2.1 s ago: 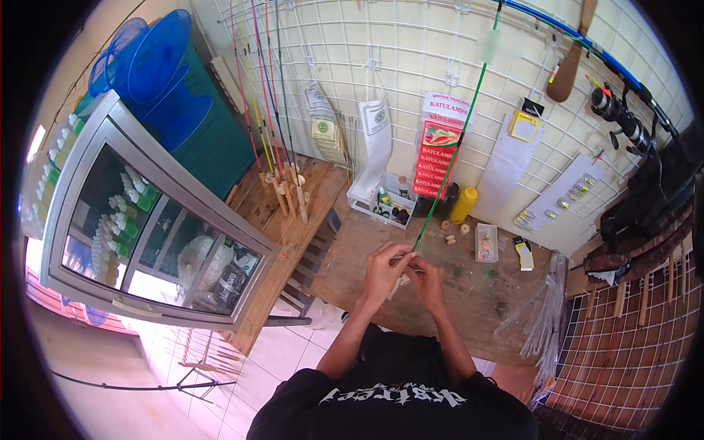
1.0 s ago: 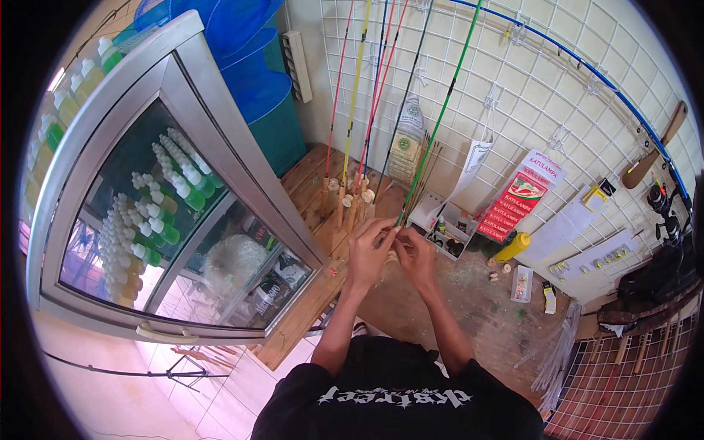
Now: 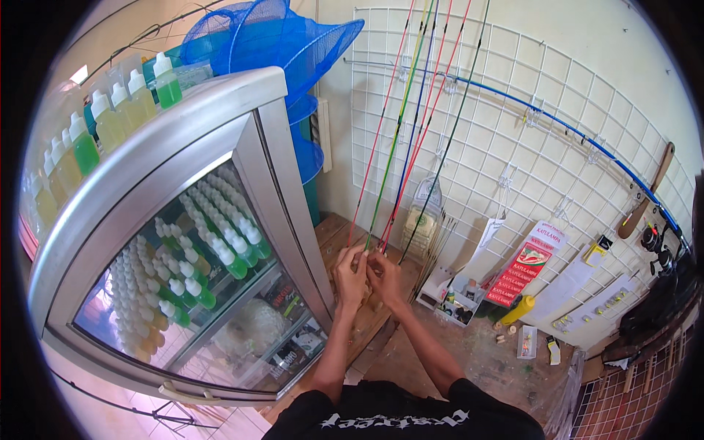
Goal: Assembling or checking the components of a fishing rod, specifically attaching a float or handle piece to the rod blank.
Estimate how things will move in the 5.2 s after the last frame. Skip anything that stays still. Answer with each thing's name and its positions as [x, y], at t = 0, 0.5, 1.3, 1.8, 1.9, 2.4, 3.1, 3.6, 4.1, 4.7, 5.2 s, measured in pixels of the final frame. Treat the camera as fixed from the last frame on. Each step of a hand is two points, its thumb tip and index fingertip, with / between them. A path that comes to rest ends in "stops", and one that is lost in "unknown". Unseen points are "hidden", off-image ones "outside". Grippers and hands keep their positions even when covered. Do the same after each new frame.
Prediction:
green fishing rod with wooden handle: [396, 132] [386, 133] [389, 132] [389, 133] [381, 200] stops
left hand: [365, 255]/[363, 246] [362, 254]/[360, 246] [369, 251]/[363, 239] [374, 265]/[361, 246] [377, 276]/[365, 259] [409, 356]/[405, 339] [419, 272]/[419, 269] [424, 253]/[420, 251] [422, 259]/[419, 255] [409, 282]/[409, 279] [421, 295]/[423, 289]
right hand: [366, 266]/[367, 260] [365, 265]/[366, 259] [366, 266]/[370, 255] [375, 277]/[378, 266] [384, 283]/[385, 276] [420, 360]/[424, 354] [435, 380]/[438, 377] [431, 370]/[435, 368] [432, 373]/[439, 371] [433, 371]/[439, 369] [425, 357]/[430, 350]

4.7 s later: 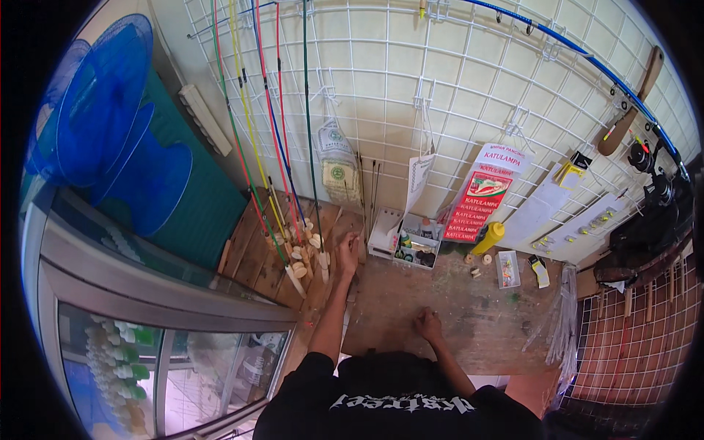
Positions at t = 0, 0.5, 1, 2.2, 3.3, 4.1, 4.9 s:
red fishing rod with wooden handle: hidden hidden [407, 205] [478, 232] [524, 311] [470, 317] [503, 305]
left hand: [359, 236]/[358, 232] [372, 252]/[373, 243] [378, 256]/[377, 237] [364, 322]/[362, 315] [406, 328]/[407, 321] [363, 315]/[364, 308] [395, 312]/[396, 305]
right hand: [416, 319]/[422, 315] [403, 307]/[407, 298] [354, 270]/[351, 259] [488, 236]/[489, 219] [630, 278]/[631, 269] [556, 311]/[555, 307] [579, 297]/[576, 285]

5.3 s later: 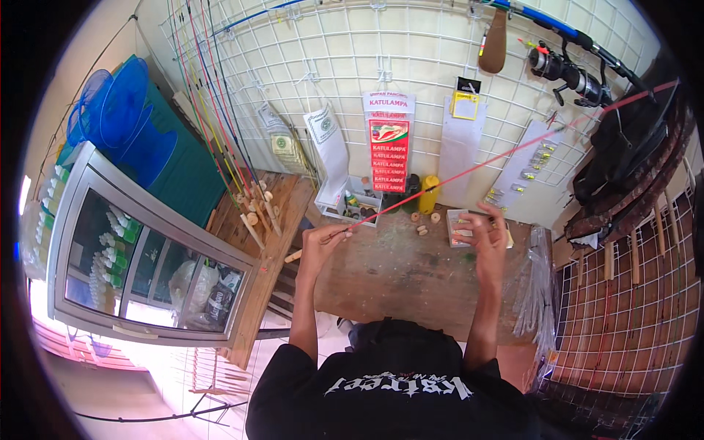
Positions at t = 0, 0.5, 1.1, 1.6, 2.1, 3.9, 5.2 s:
red fishing rod with wooden handle: [449, 180] [483, 129] [444, 103] [398, 122] [436, 125] [443, 137] [443, 137]
small wooden spool: [421, 231] [421, 231] [421, 231] [421, 231] [421, 231] [417, 264] [402, 272]
left hand: [345, 236]/[346, 228] [388, 228]/[390, 219] [420, 227]/[421, 222] [414, 231]/[414, 227] [424, 226]/[424, 215] [416, 275]/[416, 253] [402, 280]/[402, 253]
right hand: [477, 220]/[478, 204] [423, 245]/[423, 227] [409, 256]/[409, 251] [417, 265]/[416, 259] [421, 267]/[422, 260] [420, 275]/[434, 255] [415, 283]/[411, 274]

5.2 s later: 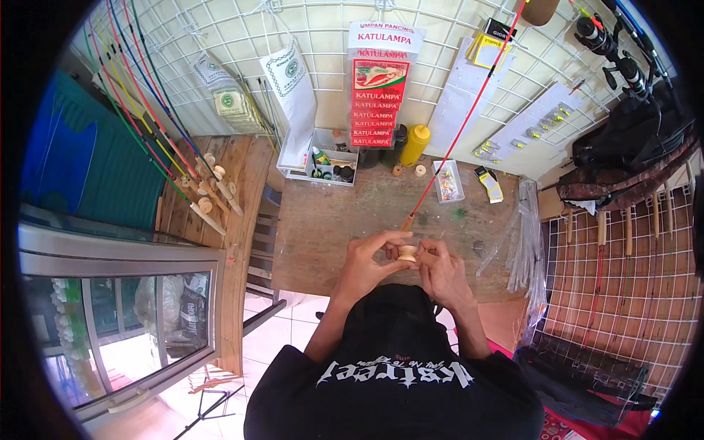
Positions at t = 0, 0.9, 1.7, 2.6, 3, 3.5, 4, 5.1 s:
small wooden spool: [407, 253] [407, 258] [402, 254] [401, 248] [392, 244] [386, 239] [364, 234] [385, 242]
left hand: [410, 264]/[408, 232] [418, 276]/[408, 246] [401, 247]/[396, 243] [401, 257]/[400, 237] [398, 256]/[393, 234] [390, 249]/[385, 230] [368, 240]/[364, 226] [384, 251]/[381, 231]
right hand: [423, 263]/[420, 256] [416, 266]/[427, 263] [417, 259]/[424, 256] [412, 258]/[410, 252] [416, 251]/[414, 253] [405, 271]/[407, 275] [447, 235]/[445, 239] [396, 260]/[389, 243]

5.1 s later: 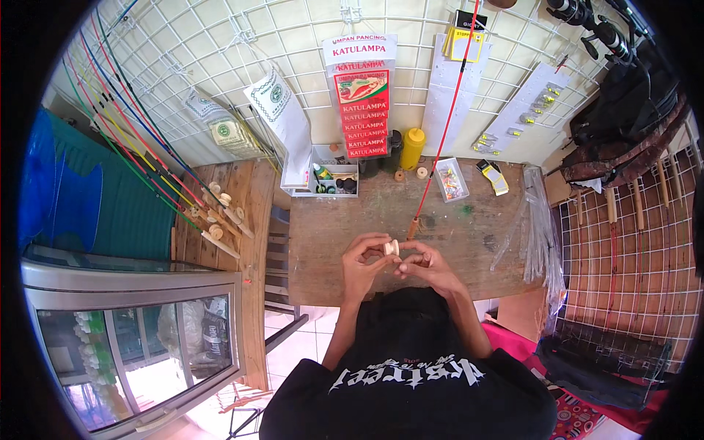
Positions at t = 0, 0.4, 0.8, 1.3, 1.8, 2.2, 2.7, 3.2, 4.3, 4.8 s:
small wooden spool: [392, 249] [383, 246] [378, 245] [369, 243] [386, 250] [392, 256] [376, 251] [367, 244] [362, 263] [356, 256]
thin clear fishing line: hidden [408, 245] [434, 236] hidden hidden hidden [424, 242] [441, 232] hidden hidden
left hand: [392, 257]/[387, 239] [386, 256]/[379, 239] [382, 253]/[374, 236] [374, 253]/[363, 235] [389, 260]/[377, 240] [396, 270]/[384, 246] [386, 264]/[372, 243] [373, 252]/[363, 238] [365, 267]/[362, 259] [361, 263]/[353, 252]
right hand: [404, 265]/[397, 249] [429, 246]/[423, 244] [492, 220]/[489, 219] [545, 233]/[540, 227] [455, 243]/[457, 225] [392, 277]/[387, 246] [463, 234]/[458, 237] [517, 221]/[511, 219] [565, 233]/[556, 237] [591, 232]/[584, 225]

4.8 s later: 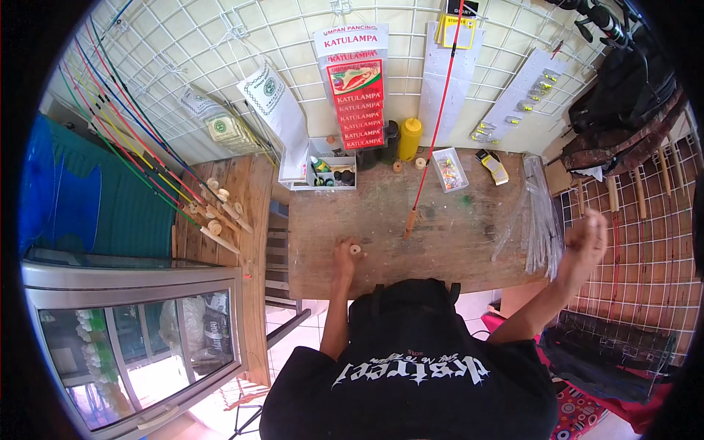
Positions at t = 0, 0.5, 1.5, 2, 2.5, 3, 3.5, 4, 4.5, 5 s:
thin clear fishing line: hidden hidden [391, 232] [411, 229] hidden hidden hidden hidden hidden hidden
left hand: [360, 256]/[352, 246] [342, 268]/[328, 244] [340, 237]/[339, 238] [348, 241]/[347, 242] [380, 272]/[380, 264] [378, 232]/[377, 208] [404, 195]/[399, 182] [416, 183]/[415, 178] [417, 178]/[414, 174] [419, 175]/[411, 165]
right hand: [590, 217]/[582, 210] [442, 237]/[442, 233] [449, 233]/[450, 233] [470, 218]/[472, 221] [462, 213]/[467, 211] [423, 185]/[427, 180] [419, 182]/[432, 178] [421, 187]/[433, 188] [428, 194]/[438, 184] [442, 193]/[451, 185]

